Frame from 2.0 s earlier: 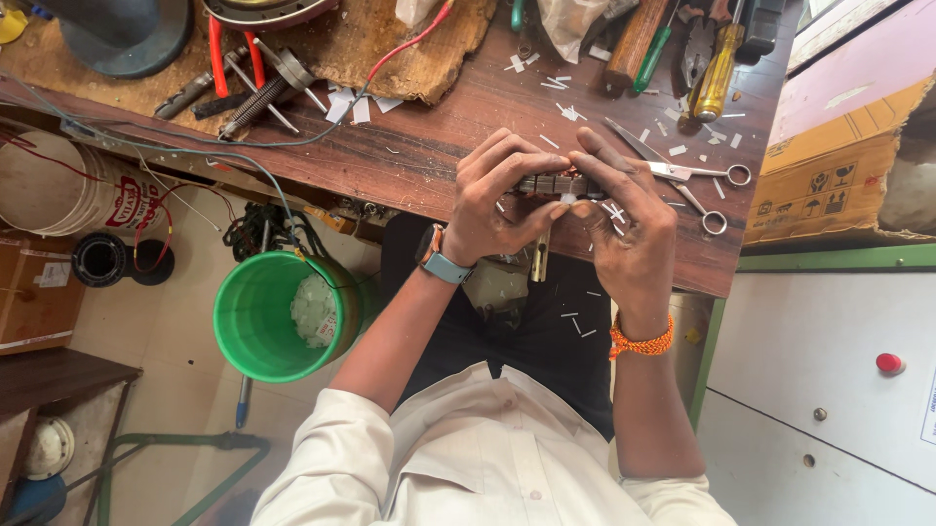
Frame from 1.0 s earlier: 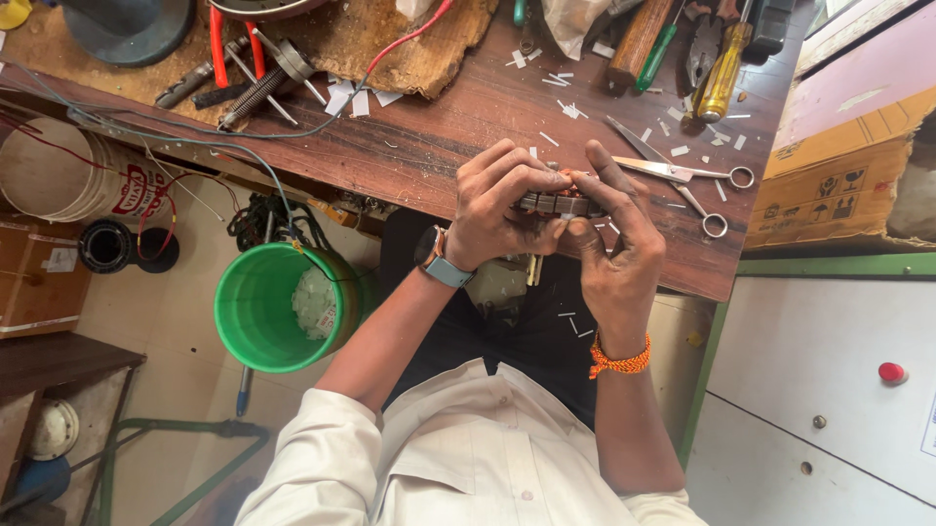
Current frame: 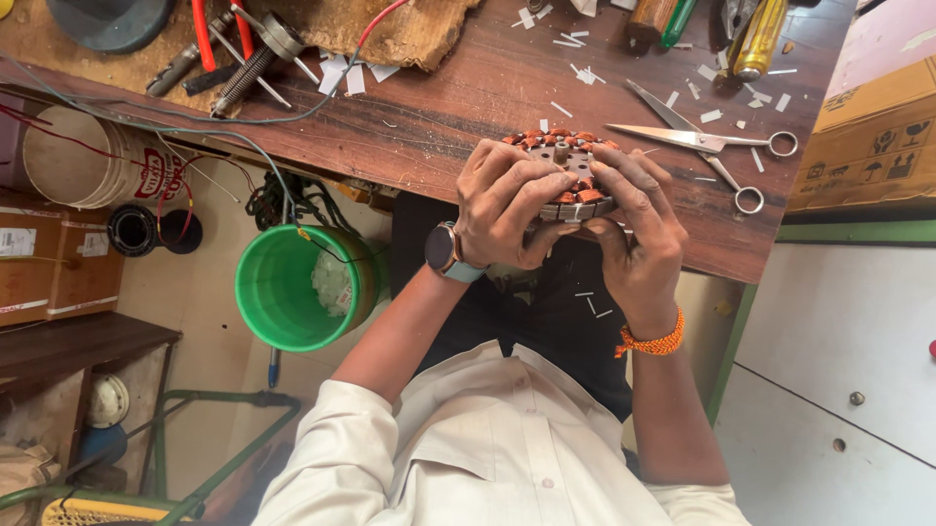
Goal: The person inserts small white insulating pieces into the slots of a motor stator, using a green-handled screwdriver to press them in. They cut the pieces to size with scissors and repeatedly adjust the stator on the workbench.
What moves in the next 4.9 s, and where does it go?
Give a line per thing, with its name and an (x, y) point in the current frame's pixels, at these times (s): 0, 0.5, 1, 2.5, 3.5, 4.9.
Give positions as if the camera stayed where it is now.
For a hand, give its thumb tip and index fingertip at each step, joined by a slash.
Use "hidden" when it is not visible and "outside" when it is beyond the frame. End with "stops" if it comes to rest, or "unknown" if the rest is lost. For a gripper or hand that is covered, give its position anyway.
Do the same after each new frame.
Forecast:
motor stator with copper windings and shaft: (566, 178) (572, 172) (558, 138) (491, 133) (534, 156) (538, 107)
green-handled screwdriver: (679, 20) (679, 20) (679, 20) (679, 20) (671, 51) (662, 62)
left hand: (583, 223)/(572, 172) (572, 207)/(564, 152) (521, 155)/(508, 98) (480, 153)/(468, 103) (540, 174)/(533, 127) (548, 84)/outside
right hand: (577, 215)/(595, 163) (578, 191)/(607, 138) (554, 171)/(593, 139) (689, 119)/(685, 110) (694, 40)/outside (580, 39)/(616, 38)

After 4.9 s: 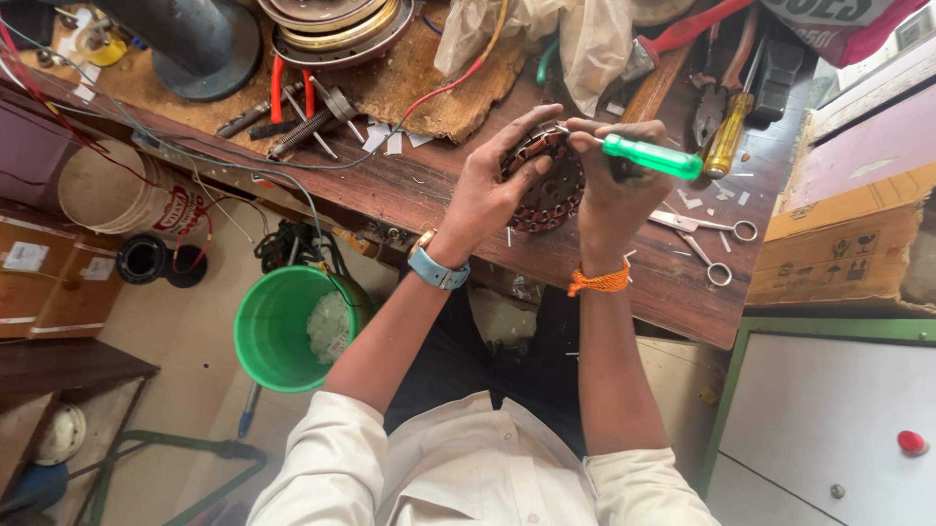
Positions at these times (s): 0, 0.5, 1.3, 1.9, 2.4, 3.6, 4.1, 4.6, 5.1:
motor stator with copper windings and shaft: (544, 178) (543, 173) (545, 165) (566, 228) (564, 259) (541, 198) (565, 189) (574, 183) (565, 174)
green-handled screwdriver: (643, 153) (657, 157) (640, 170) (658, 165) (622, 163) stops
small white insulating piece: hidden hidden hidden (579, 210) (586, 250) hidden hidden hidden hidden
left hand: (554, 162)/(560, 98) (554, 158)/(559, 98) (557, 152)/(563, 103) (564, 250)/(555, 140) (575, 271)/(563, 164) (545, 219)/(528, 137) (565, 211)/(577, 153) (568, 203)/(587, 155) (565, 187)/(585, 148)
right hand: (581, 131)/(609, 133) (590, 133)/(616, 142) (579, 133)/(600, 143) (689, 175)/(714, 178) (591, 253)/(593, 238) (560, 227)/(558, 224) (579, 220)/(579, 220) (586, 204)/(589, 202) (576, 200)/(583, 202)

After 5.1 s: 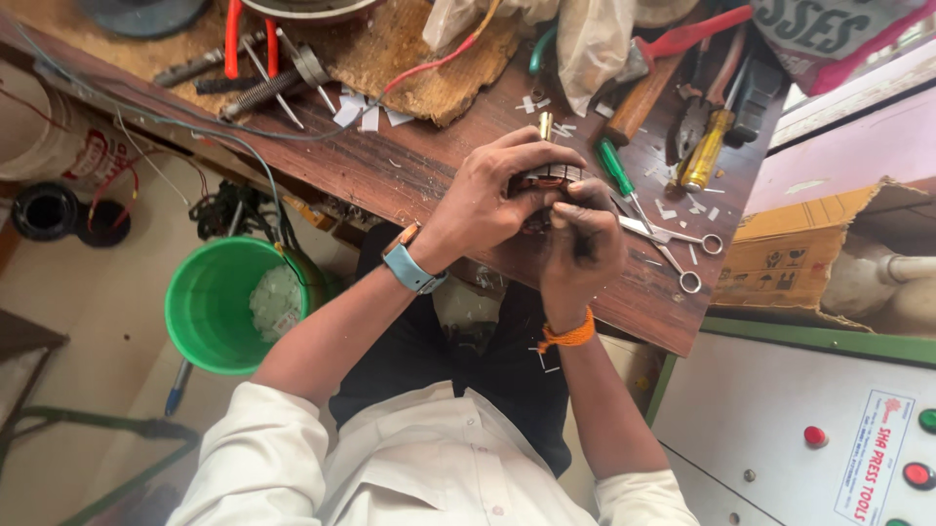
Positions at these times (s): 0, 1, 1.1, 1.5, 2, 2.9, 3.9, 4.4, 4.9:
motor stator with copper windings and shaft: (550, 181) (514, 196) (508, 200) (496, 197) (515, 209) (533, 198) (532, 185) (540, 193) (534, 195)
small white insulating piece: hidden hidden hidden hidden hidden hidden (549, 216) (562, 195) (557, 192)
left hand: (549, 194)/(575, 158) (485, 199)/(502, 173) (485, 199)/(497, 174) (485, 204)/(499, 181) (530, 220)/(517, 176) (531, 180)/(535, 150) (539, 203)/(557, 160) (543, 203)/(563, 163) (552, 217)/(562, 160)
right hand: (557, 208)/(565, 211) (552, 139)/(559, 136) (539, 151)/(548, 148) (532, 157)/(539, 159) (565, 140)/(568, 142) (602, 175)/(614, 178) (555, 210)/(568, 218) (573, 196)/(578, 196) (561, 198)/(569, 184)

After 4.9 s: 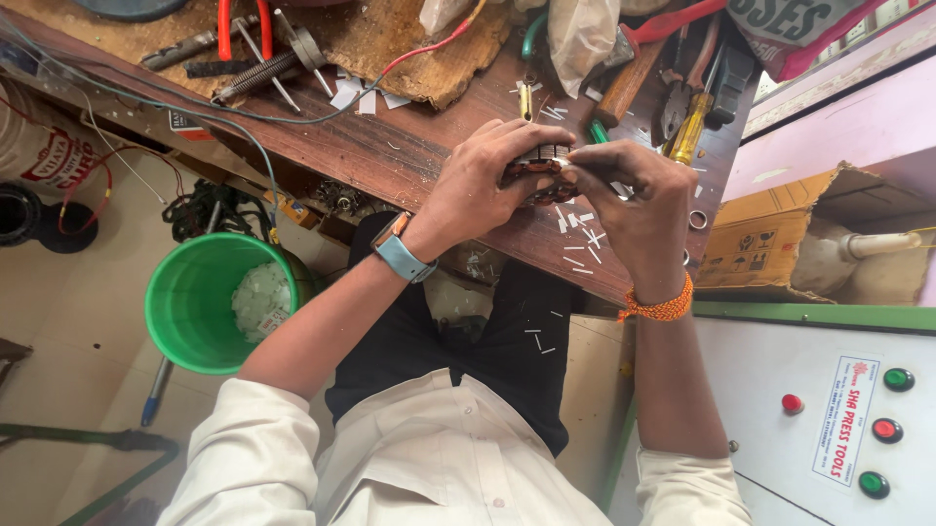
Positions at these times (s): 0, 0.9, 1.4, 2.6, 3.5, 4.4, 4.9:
motor stator with copper windings and shaft: (540, 167) (547, 167) (553, 175) (536, 214) (535, 176) (533, 193) (536, 199)
green-handled screwdriver: (600, 134) (600, 134) (600, 134) (600, 134) (664, 130) (589, 248) (588, 247)
left hand: (557, 188)/(568, 131) (551, 182)/(559, 142) (556, 186)/(561, 152) (536, 225)/(521, 197) (519, 189)/(533, 143) (540, 217)/(541, 172) (547, 224)/(550, 177)
right hand: (566, 168)/(574, 154) (567, 178)/(567, 169) (573, 197)/(571, 179) (544, 227)/(556, 194) (673, 120)/(688, 72) (577, 256)/(592, 215) (592, 255)/(586, 223)

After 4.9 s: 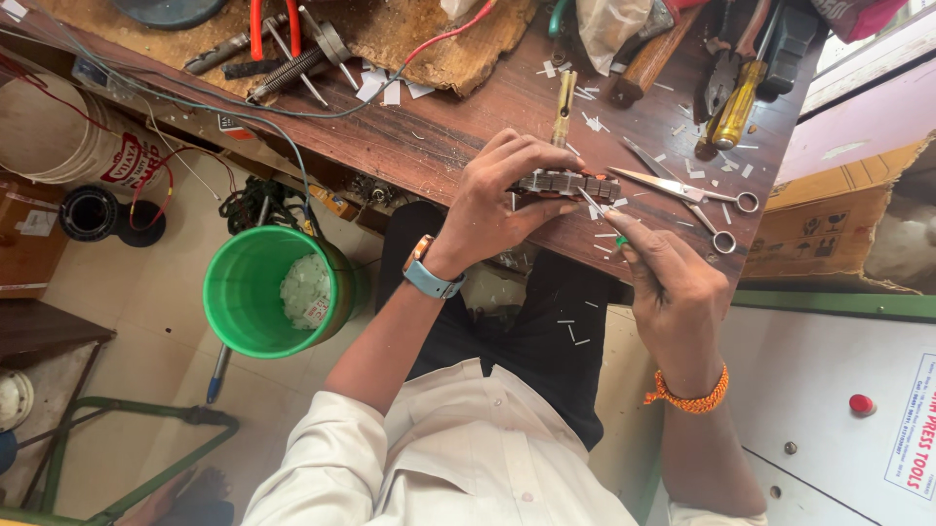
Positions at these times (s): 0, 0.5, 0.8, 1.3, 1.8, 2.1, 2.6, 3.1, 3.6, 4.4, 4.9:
motor stator with copper windings and shaft: (563, 184) (565, 184) (557, 182) (556, 186) (553, 150) (564, 143) (519, 147) (564, 147) (564, 156) stops
green-handled screwdriver: (617, 234) (631, 246) (611, 242) (659, 212) (669, 198) (619, 161) (565, 149) (595, 227) (604, 268) (551, 270) (548, 278)
left hand: (575, 210)/(577, 161) (565, 207)/(575, 158) (553, 203)/(566, 158) (556, 208)/(580, 164) (558, 173)/(550, 113) (568, 212)/(550, 113) (550, 208)/(482, 47) (606, 215)/(574, 85) (598, 226)/(568, 94) (599, 241)/(574, 108) (593, 232)/(574, 109)
right hand: (623, 242)/(616, 208) (608, 244)/(611, 208) (588, 238)/(588, 199) (627, 212)/(617, 191) (697, 166)/(659, 154) (592, 151)/(584, 128) (562, 145)/(550, 119) (619, 209)/(626, 181) (594, 236)/(599, 208) (583, 245)/(589, 203) (578, 252)/(582, 210)

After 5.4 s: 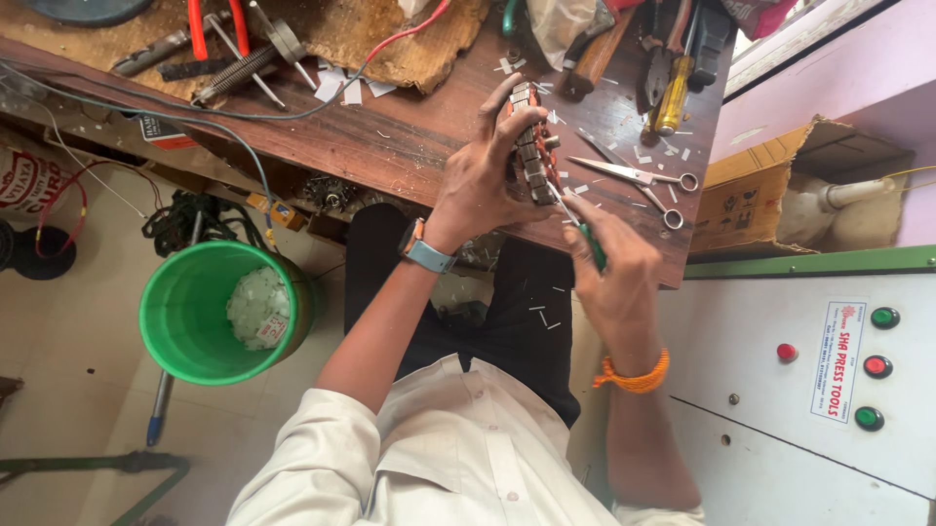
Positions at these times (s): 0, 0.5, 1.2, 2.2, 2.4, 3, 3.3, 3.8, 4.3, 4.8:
motor stator with copper windings and shaft: (532, 146) (541, 148) (542, 145) (548, 125) (552, 122) (556, 160) (560, 156) (572, 150) (574, 151) (580, 148)
green-handled screwdriver: (588, 238) (576, 197) (567, 205) (596, 153) (591, 126) stops
left hand: (567, 215)/(544, 103) (561, 221)/(556, 109) (574, 203)/(548, 86) (538, 135)/(507, 78) (550, 104)/(535, 66) (549, 181)/(572, 124) (555, 178)/(573, 133) (562, 170)/(590, 123) stops
right hand: (565, 228)/(571, 195) (588, 215)/(572, 184) (564, 217)/(563, 181) (583, 154)/(589, 134) (613, 151)/(613, 133) (542, 191)/(575, 145) (554, 193)/(572, 163) (570, 183)/(588, 149) (581, 186)/(570, 176) (579, 181)/(599, 151)

